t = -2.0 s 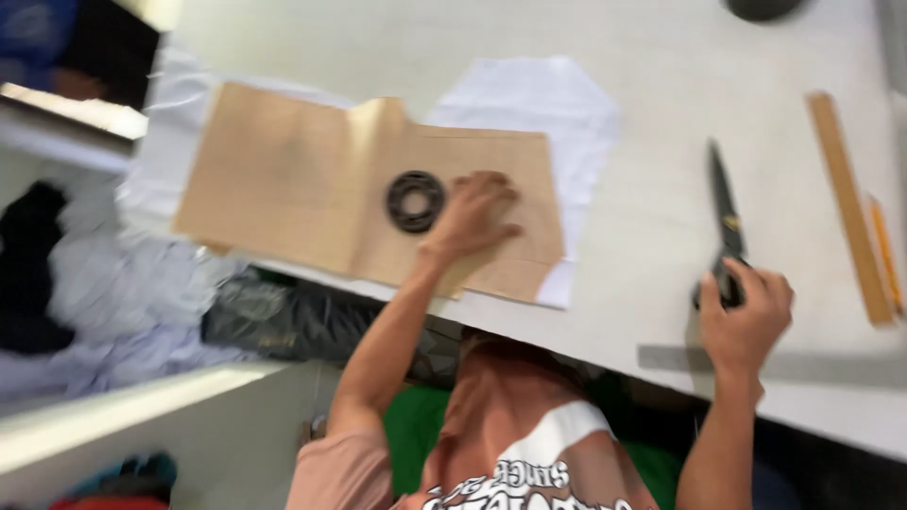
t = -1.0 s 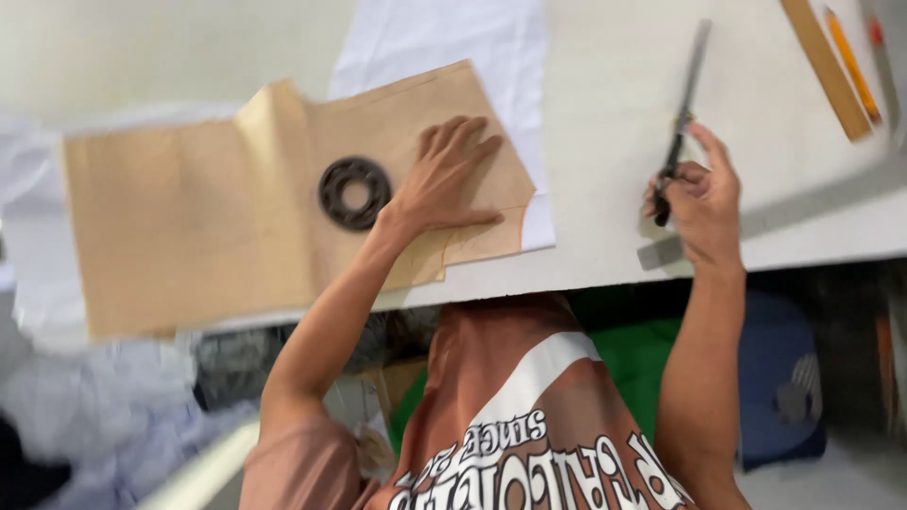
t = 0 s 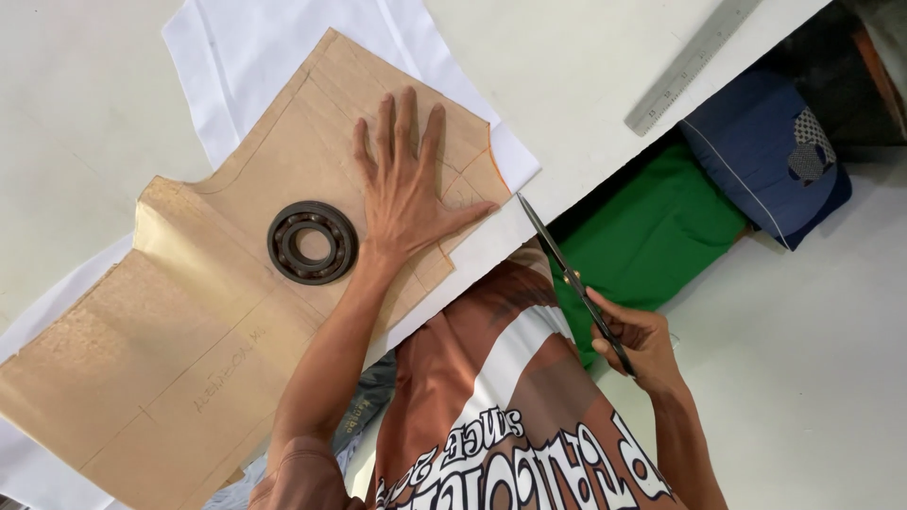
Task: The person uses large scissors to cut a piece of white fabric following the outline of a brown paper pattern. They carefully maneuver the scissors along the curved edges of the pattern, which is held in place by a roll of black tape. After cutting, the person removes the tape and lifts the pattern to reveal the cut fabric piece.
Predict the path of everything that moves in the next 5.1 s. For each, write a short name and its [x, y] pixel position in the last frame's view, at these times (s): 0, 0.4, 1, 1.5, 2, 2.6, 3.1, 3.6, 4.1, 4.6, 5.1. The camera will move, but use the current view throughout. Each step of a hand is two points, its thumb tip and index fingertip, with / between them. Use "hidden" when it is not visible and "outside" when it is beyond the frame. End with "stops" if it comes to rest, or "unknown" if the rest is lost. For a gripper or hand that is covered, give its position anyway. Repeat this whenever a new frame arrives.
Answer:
large black tailor's scissors: [572, 280] [567, 267] [559, 265] [559, 261] [556, 258] [552, 254] [546, 252] [535, 245] [528, 241] [521, 238] [515, 237]
left hand: [502, 207]/[440, 104] [505, 204]/[442, 104] [505, 204]/[441, 103] [501, 192]/[443, 104] [501, 194]/[458, 108] [502, 192]/[470, 111] [502, 192]/[468, 111] [504, 193]/[468, 111] [505, 192]/[469, 112] [506, 194]/[469, 113] [486, 171]/[470, 113]
right hand: [592, 343]/[589, 289] [582, 326]/[582, 276] [572, 327]/[575, 276] [576, 321]/[574, 273] [575, 325]/[576, 273] [568, 316]/[568, 267] [563, 316]/[564, 266] [545, 314]/[553, 265] [533, 311]/[543, 259] [519, 304]/[534, 255] [511, 303]/[527, 255]

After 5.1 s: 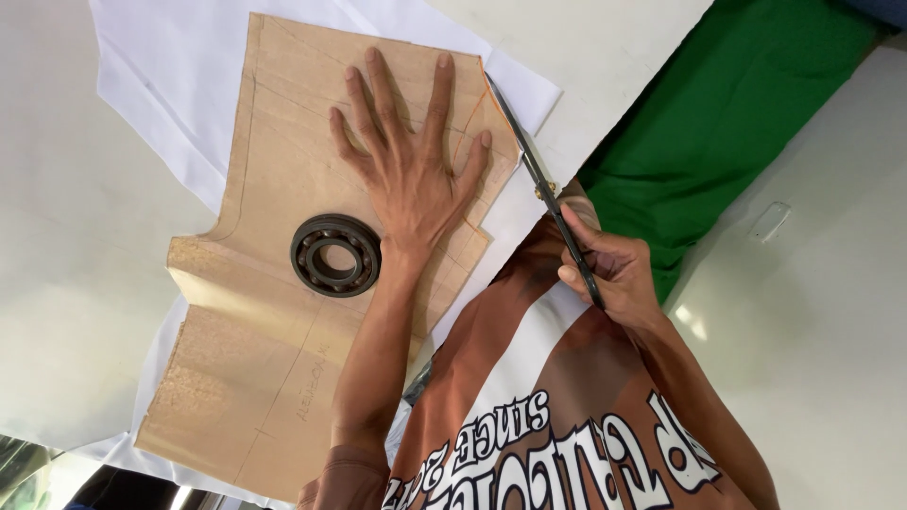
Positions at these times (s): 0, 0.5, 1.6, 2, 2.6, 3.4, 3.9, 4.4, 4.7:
large black tailor's scissors: [546, 190] [533, 186] [520, 179] [517, 174] [516, 174] [533, 159] [602, 132] [654, 11] outside
small white fabric scrap: [527, 96] [527, 96] [527, 96] [527, 96] [527, 96] [544, 90] [609, 50] outside outside
left hand: [487, 126]/[444, 61] [489, 126]/[444, 59] [494, 127]/[445, 58] [491, 127]/[446, 60] [489, 127]/[445, 58] [493, 129]/[446, 58] [466, 121]/[406, 60] [437, 83]/[401, 50] [447, 74]/[414, 39]
right hand: [558, 269]/[566, 206] [539, 266]/[551, 204] [514, 262]/[534, 202] [507, 254]/[528, 196] [504, 256]/[528, 198] [517, 243]/[542, 186] [602, 215]/[625, 150] [688, 108]/[690, 19] outside

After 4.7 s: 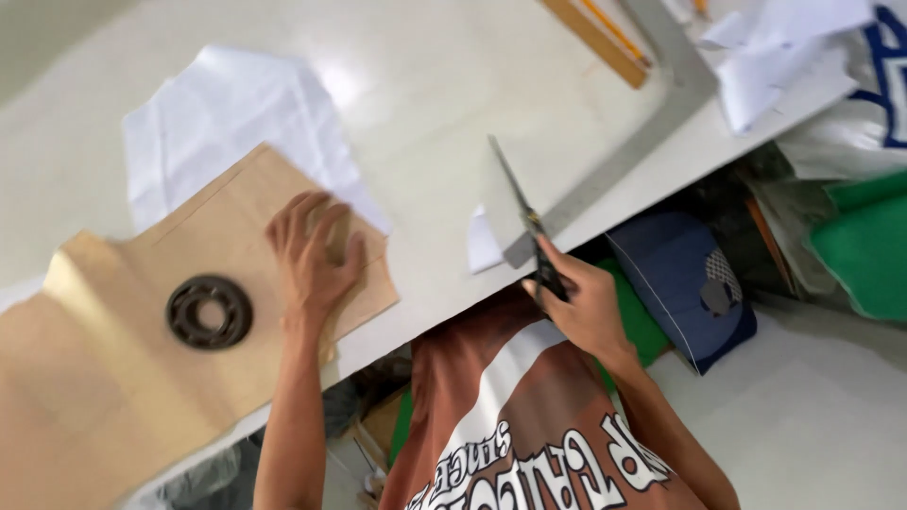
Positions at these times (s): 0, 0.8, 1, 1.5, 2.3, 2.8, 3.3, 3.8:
large black tailor's scissors: [531, 224] [486, 120] stops
brown wooden drawer: hidden hidden hidden hidden [656, 235] [637, 231] stops
eyeglasses: hidden hidden hidden hidden [634, 244] [634, 244] [631, 263] [555, 218]
left hand: [358, 237]/[347, 211] [360, 239]/[348, 212] [356, 238]/[344, 211] [366, 243]/[351, 212] [375, 233]/[359, 212] [378, 234]/[362, 213] [365, 246]/[350, 220] [365, 255]/[351, 228]
right hand: [532, 283]/[543, 237] [609, 207]/[612, 195] [708, 175]/[669, 175] [703, 166]/[645, 163] [679, 247]/[670, 242] [660, 241]/[675, 231] [644, 256]/[646, 250] [619, 163]/[616, 166]

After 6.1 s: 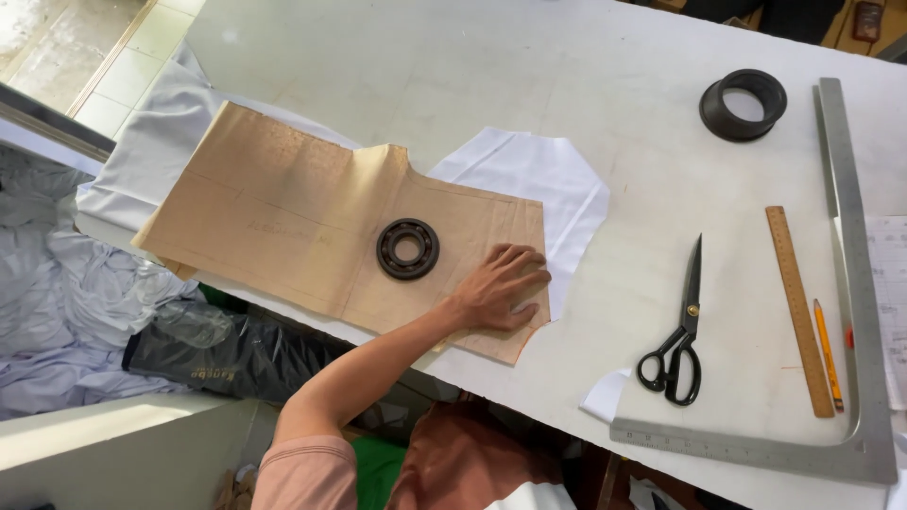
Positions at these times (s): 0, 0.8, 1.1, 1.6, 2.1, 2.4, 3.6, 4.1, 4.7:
brown wooden drawer: [666, 489] hidden hidden hidden hidden hidden hidden hidden outside
left hand: [532, 309]/[547, 281] [531, 308]/[547, 279] [533, 308]/[547, 279] [545, 299]/[557, 270] [543, 305]/[554, 271] [545, 309]/[552, 258] [566, 315]/[575, 262] [562, 318]/[568, 267] [567, 319]/[569, 268]

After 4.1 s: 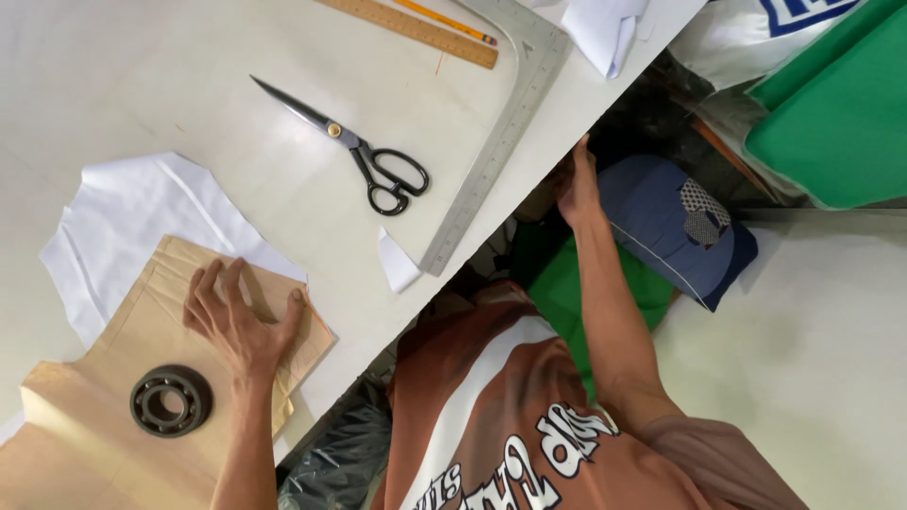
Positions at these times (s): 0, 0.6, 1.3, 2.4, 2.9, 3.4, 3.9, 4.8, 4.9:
smaller black scissors: hidden hidden hidden [567, 309] [573, 270] [442, 185] [210, 92] hidden hidden
brown wooden drawer: hidden [605, 193] [611, 218] [594, 215] stops
left hand: [300, 288]/[242, 262] [302, 285]/[244, 261] [303, 289]/[249, 262] [294, 292]/[242, 268] [293, 291]/[241, 267] [295, 289]/[237, 265] [277, 311]/[225, 287] [290, 293]/[236, 264] [288, 294]/[236, 265]
right hand: [586, 122]/[575, 137] [595, 201]/[635, 198] [633, 214]/[681, 212] [570, 320]/[558, 311] [595, 301]/[571, 264] [444, 255]/[458, 196] [238, 126]/[215, 81] [621, 242]/[639, 238] [622, 249]/[624, 258]

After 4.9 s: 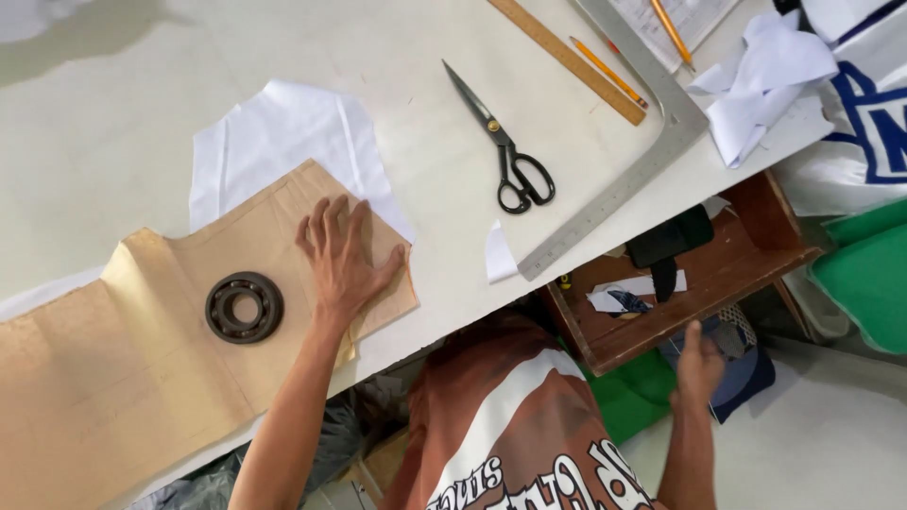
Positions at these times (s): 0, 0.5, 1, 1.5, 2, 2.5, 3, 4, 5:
large black tailor's scissors: [499, 136] [499, 136] [499, 136] [497, 140] [506, 245] [482, 297] [472, 294] [470, 285] [461, 277]
brown wooden drawer: [677, 276] [671, 258] hidden hidden hidden hidden hidden hidden hidden
left hand: [402, 245]/[367, 203] [406, 245]/[371, 203] [407, 247]/[371, 208] [402, 251]/[364, 207] [398, 252]/[363, 205] [394, 249]/[359, 203] [391, 240]/[352, 202] [390, 240]/[351, 202] [393, 239]/[344, 195]
right hand: [698, 317]/[690, 328] [670, 275]/[648, 295] [630, 235]/[675, 223] [517, 196]/[518, 161] [522, 289]/[516, 241] [511, 346]/[501, 309] [494, 343]/[490, 301] [493, 333]/[486, 291] [482, 323]/[476, 284]

